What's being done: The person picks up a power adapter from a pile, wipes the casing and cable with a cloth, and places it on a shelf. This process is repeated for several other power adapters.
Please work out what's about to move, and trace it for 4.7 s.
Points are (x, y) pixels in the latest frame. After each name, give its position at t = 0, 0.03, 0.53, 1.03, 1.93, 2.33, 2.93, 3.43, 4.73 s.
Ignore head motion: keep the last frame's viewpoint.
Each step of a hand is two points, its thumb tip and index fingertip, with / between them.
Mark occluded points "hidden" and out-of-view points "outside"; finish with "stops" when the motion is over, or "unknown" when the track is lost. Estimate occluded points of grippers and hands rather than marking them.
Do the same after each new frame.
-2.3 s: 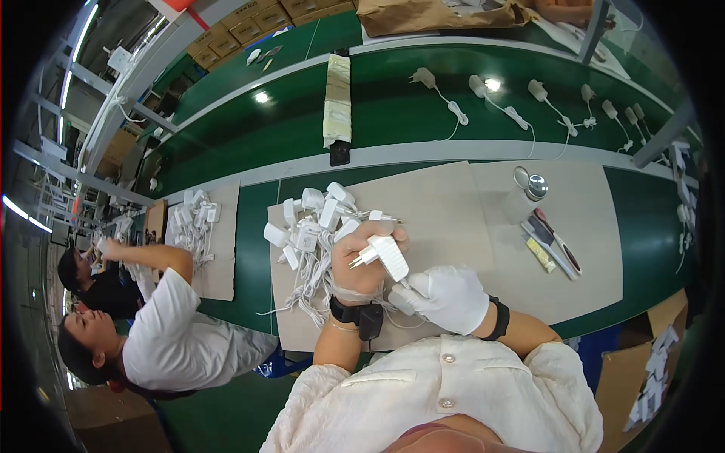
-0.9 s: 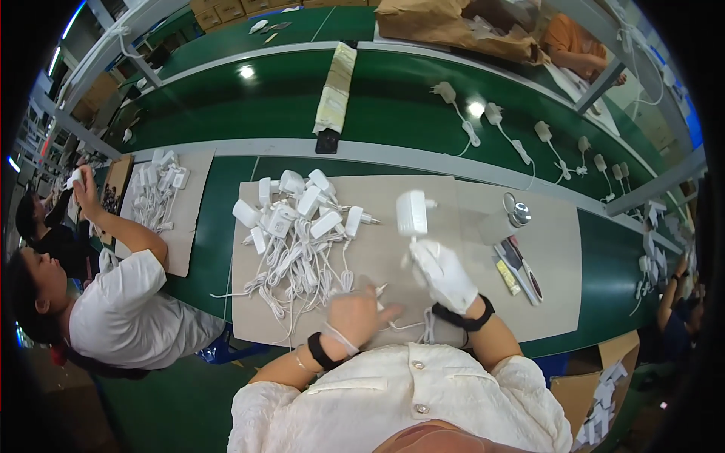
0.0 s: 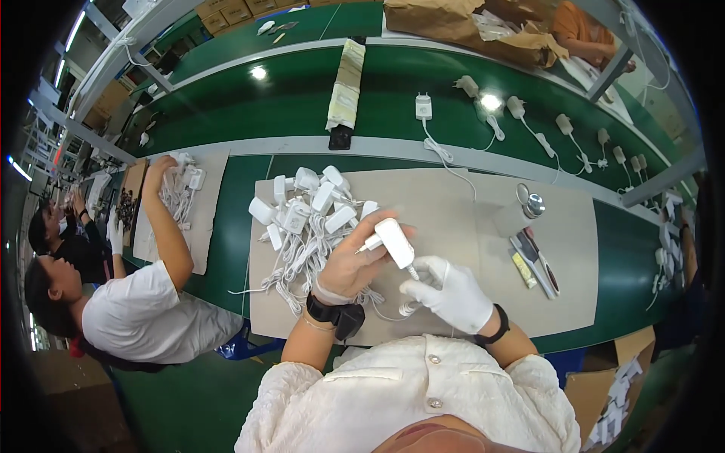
white power adapter with cable: (394, 242) (394, 242) (408, 242) (414, 246) (411, 276) (404, 268) (407, 272) (416, 276) (408, 289)
light blue toothbrush: (534, 266) (534, 266) (534, 266) (534, 266) (534, 266) (534, 266) (534, 266) (546, 258) (445, 285)
left hand: (384, 246)/(395, 212) (383, 246)/(395, 212) (396, 254)/(401, 214) (406, 258)/(413, 218) (399, 279)/(420, 239) (390, 271)/(410, 234) (398, 263)/(423, 248) (409, 268)/(433, 254) (399, 275)/(429, 256)
right hand: (411, 282)/(414, 275) (410, 283)/(413, 275) (411, 277)/(407, 277) (412, 286)/(408, 286) (426, 241)/(428, 250) (409, 297)/(422, 294) (537, 273)/(538, 266) (547, 275)/(544, 251) (470, 298)/(451, 267)

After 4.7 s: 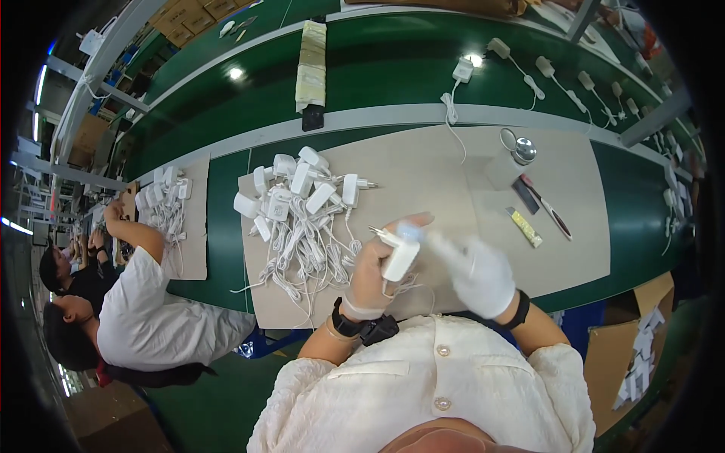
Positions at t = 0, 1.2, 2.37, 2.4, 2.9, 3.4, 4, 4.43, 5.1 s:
white power adapter with cable: (400, 258) (398, 259) (405, 266) (405, 268) (390, 261) (394, 270) (380, 256) (378, 252) (370, 259)
light blue toothbrush: (439, 248) (516, 208) (459, 237) (459, 242) (448, 237) (442, 253) (442, 246) (433, 274) (440, 252)
left hand: (387, 245)/(417, 220) (388, 246)/(420, 225) (402, 255)/(433, 236) (398, 254)/(429, 235) (391, 240)/(417, 226) (391, 251)/(425, 234) (374, 241)/(400, 221) (378, 243)/(398, 219) (358, 242)/(380, 219)
right hand: (470, 259)/(443, 228) (531, 151)/(545, 139) (451, 260)/(417, 243) (454, 265)/(421, 249) (443, 254)/(407, 241) (440, 263)/(407, 245) (438, 260)/(413, 238) (424, 288)/(391, 276) (428, 265)/(410, 245)

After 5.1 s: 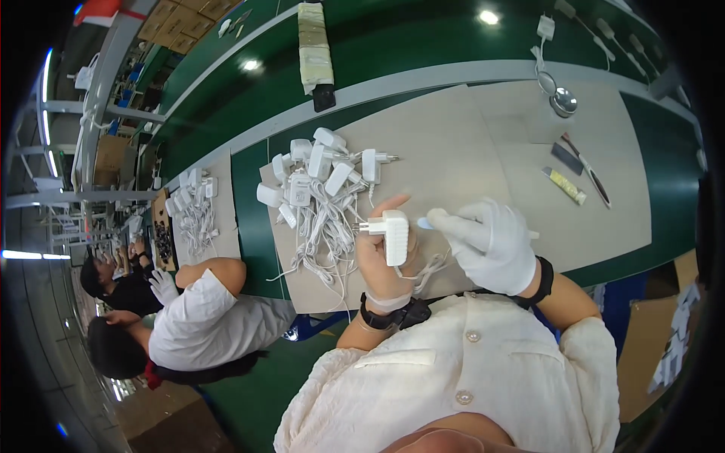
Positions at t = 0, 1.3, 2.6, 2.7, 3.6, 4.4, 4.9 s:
white power adapter with cable: (395, 238) (412, 235) (399, 244) (402, 243) (439, 242) (444, 248) (443, 229)
light blue toothbrush: (467, 228) (471, 222) (468, 229) (458, 208) (459, 239) (463, 240) (482, 213)
left hand: (382, 221)/(404, 194) (411, 228)/(444, 205) (400, 229)/(417, 206) (396, 228)/(414, 205) (439, 238)/(425, 212) (427, 235)/(428, 210) (415, 221)/(444, 208)
right hand: (457, 242)/(434, 221) (466, 232)/(436, 216) (460, 233)/(447, 211) (448, 223)/(438, 194) (422, 251)/(419, 230) (426, 243)/(414, 227) (465, 219)/(471, 176)

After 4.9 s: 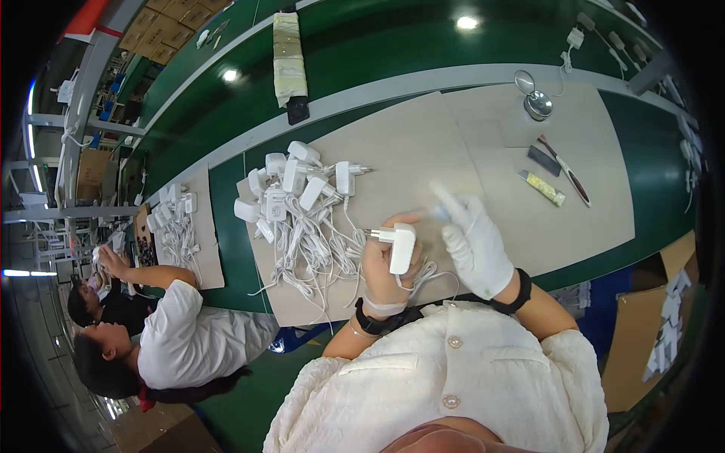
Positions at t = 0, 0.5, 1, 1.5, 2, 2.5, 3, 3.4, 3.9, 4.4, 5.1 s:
white power adapter with cable: (402, 248) (386, 243) (345, 329) (279, 310) (272, 311) (341, 106) (391, 1) stops
white power adapter with cable: (344, 178) (344, 178) (344, 178) (344, 178) (344, 178) (353, 168) (385, 188) (390, 183) (400, 183) (401, 190) (415, 180)
white power adapter with cable: (312, 193) (312, 193) (312, 193) (312, 193) (312, 193) (312, 193) (312, 193) (312, 193) (312, 193) (312, 193) (329, 185)
light blue toothbrush: (453, 222) (447, 257) (491, 238) (526, 178) stops
left hand: (388, 233)/(416, 218) (399, 237)/(410, 221) (423, 254)/(423, 217) (421, 199)/(428, 174) (400, 198)/(419, 182) (357, 182)/(341, 161) (372, 209)/(385, 188) (382, 211)/(387, 180) (363, 190)/(376, 152) (369, 197)/(388, 164) (335, 197)/(317, 178)
right hand: (437, 228)/(441, 185) (425, 257)/(401, 240) (483, 224)/(470, 202) (456, 235)/(456, 219) (463, 233)/(442, 260) (420, 100)/(424, 110) (420, 117)/(416, 106) (407, 235)/(402, 224) (439, 216)/(438, 244) (422, 219)/(427, 218) (422, 203)/(420, 193)

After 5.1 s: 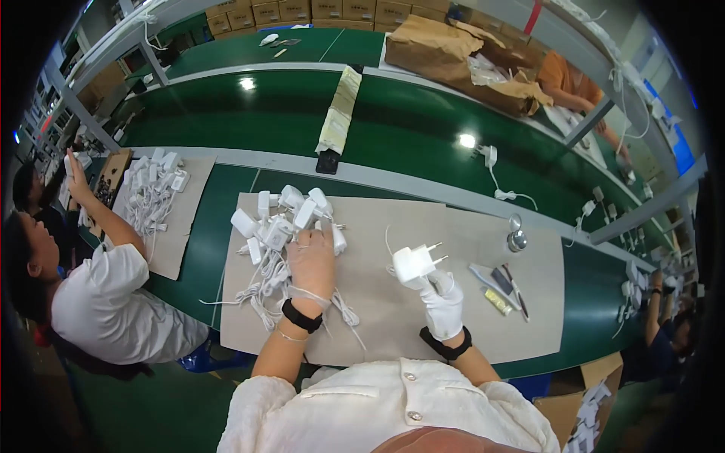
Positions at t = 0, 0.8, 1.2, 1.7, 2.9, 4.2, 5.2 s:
white power adapter with cable: (413, 264) (424, 277) (428, 283) stops
white power adapter with cable: (334, 239) (419, 281) (407, 301) (416, 282) (415, 306) (411, 303) (407, 265)
dark gray rectangular pad: (502, 280) (502, 280) (502, 280) (502, 280) (492, 298) hidden (412, 326)
left hand: (334, 251)/(328, 228) (401, 287)/(408, 258) (397, 275)/(414, 273) (398, 287)/(407, 268) (415, 328)/(414, 316) (408, 322)/(412, 303) (401, 281)/(408, 254)
right hand: (413, 283)/(414, 275) (429, 293)/(435, 286) (422, 306)/(422, 297) (428, 293)/(434, 287) (483, 304)/(494, 297) (467, 286)/(473, 282) (443, 203)/(443, 203)

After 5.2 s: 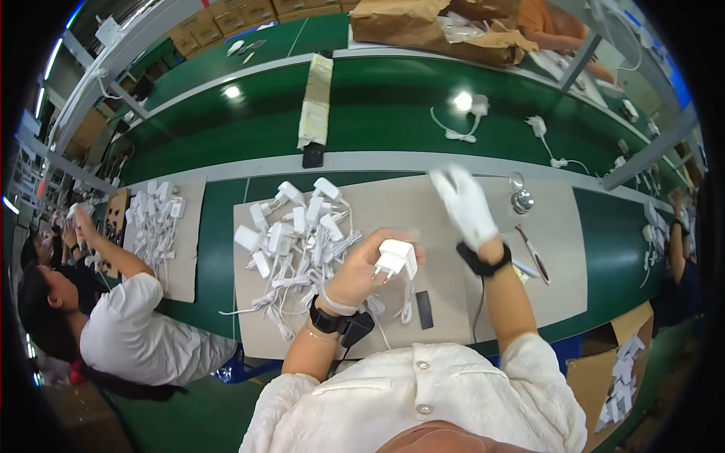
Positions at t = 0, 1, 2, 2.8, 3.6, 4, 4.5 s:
white power adapter with cable: (395, 258) (398, 263) (409, 233) (481, 102) stops
dark gray rectangular pad: (424, 309) (424, 309) (424, 309) (423, 303) (514, 273) stops
pile of white power adapters: (294, 240) (294, 240) (294, 240) (294, 240) (294, 240) (300, 232) (327, 238)
left hand: (403, 269)/(407, 238) (385, 262)/(402, 216) (385, 245)/(396, 236) (274, 189)/(255, 188) (242, 225)/(237, 224) (249, 203)/(252, 204) (290, 212)/(307, 207)
right hand: (437, 176)/(439, 176) (411, 291)/(411, 292) (424, 259)/(427, 255) (424, 322)/(418, 304) (444, 271)/(456, 246) (366, 205)/(378, 192) (366, 230)/(366, 216)

